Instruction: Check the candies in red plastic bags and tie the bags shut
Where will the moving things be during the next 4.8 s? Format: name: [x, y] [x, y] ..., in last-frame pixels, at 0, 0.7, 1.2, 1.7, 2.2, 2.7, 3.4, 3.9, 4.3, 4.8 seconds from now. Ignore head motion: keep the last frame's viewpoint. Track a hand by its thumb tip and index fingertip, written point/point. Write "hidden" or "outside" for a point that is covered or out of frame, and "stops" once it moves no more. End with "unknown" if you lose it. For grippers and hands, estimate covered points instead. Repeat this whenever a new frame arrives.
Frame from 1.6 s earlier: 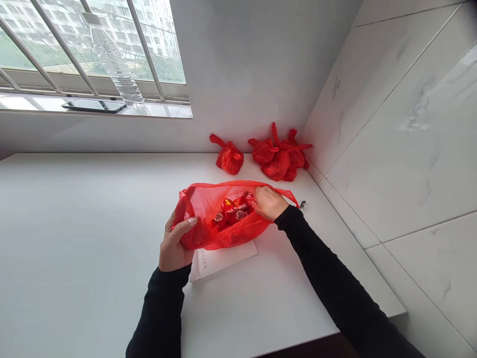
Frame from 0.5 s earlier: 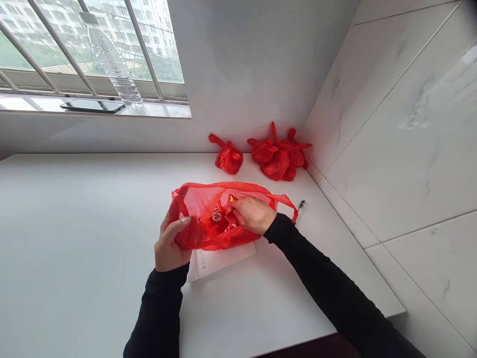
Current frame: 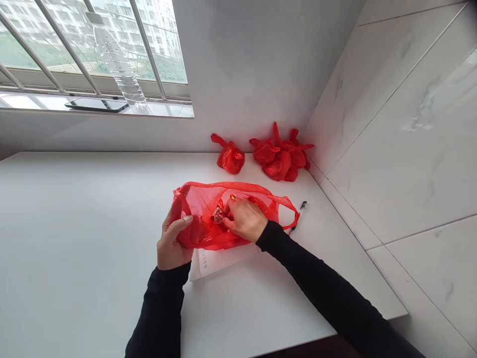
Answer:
left hand: [192, 213]/[187, 197] [192, 216]/[187, 196] [204, 218]/[197, 187] stops
right hand: [225, 219]/[228, 215] [232, 222]/[225, 222] [256, 206]/[249, 202] [250, 221]/[243, 222] [246, 228]/[246, 230] [243, 208]/[234, 202] [251, 230]/[252, 228] [250, 230]/[248, 230] [254, 207]/[254, 209] [251, 209]/[251, 212]

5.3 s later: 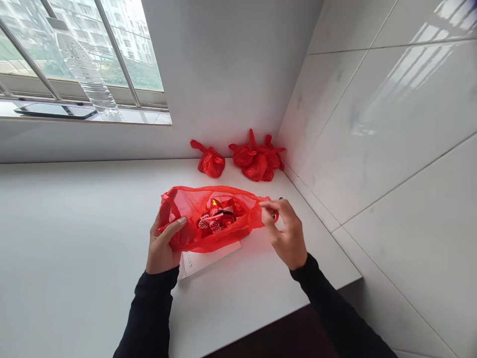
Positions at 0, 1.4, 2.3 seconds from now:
right hand: [267, 214]/[258, 209] [293, 264]/[284, 261] [299, 333]/[286, 325]

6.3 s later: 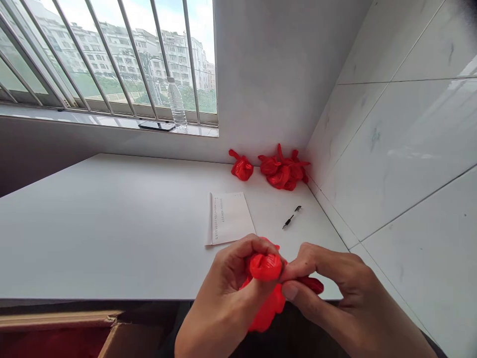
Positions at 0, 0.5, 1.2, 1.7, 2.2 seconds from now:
red plastic bag of candies: [265, 293] [255, 276] [258, 278] [256, 271] [245, 261]
left hand: [284, 257]/[280, 269] [263, 250]/[259, 255] [240, 249]/[271, 239] [237, 250]/[256, 228] [207, 251]/[216, 244]
right hand: [283, 286]/[282, 297] [276, 233]/[262, 216] [265, 237]/[264, 239] [275, 226]/[273, 228] [288, 222]/[285, 222]

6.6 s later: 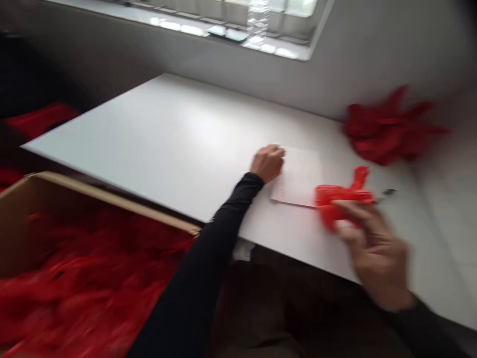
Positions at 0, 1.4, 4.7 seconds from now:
small knotted red plastic bag: [343, 204] [340, 244] [326, 244]
left hand: [286, 160]/[282, 158] [333, 213]/[331, 215] [369, 241]/[321, 191]
right hand: [339, 220]/[338, 203] [379, 231]/[369, 224] [324, 234]/[317, 215]

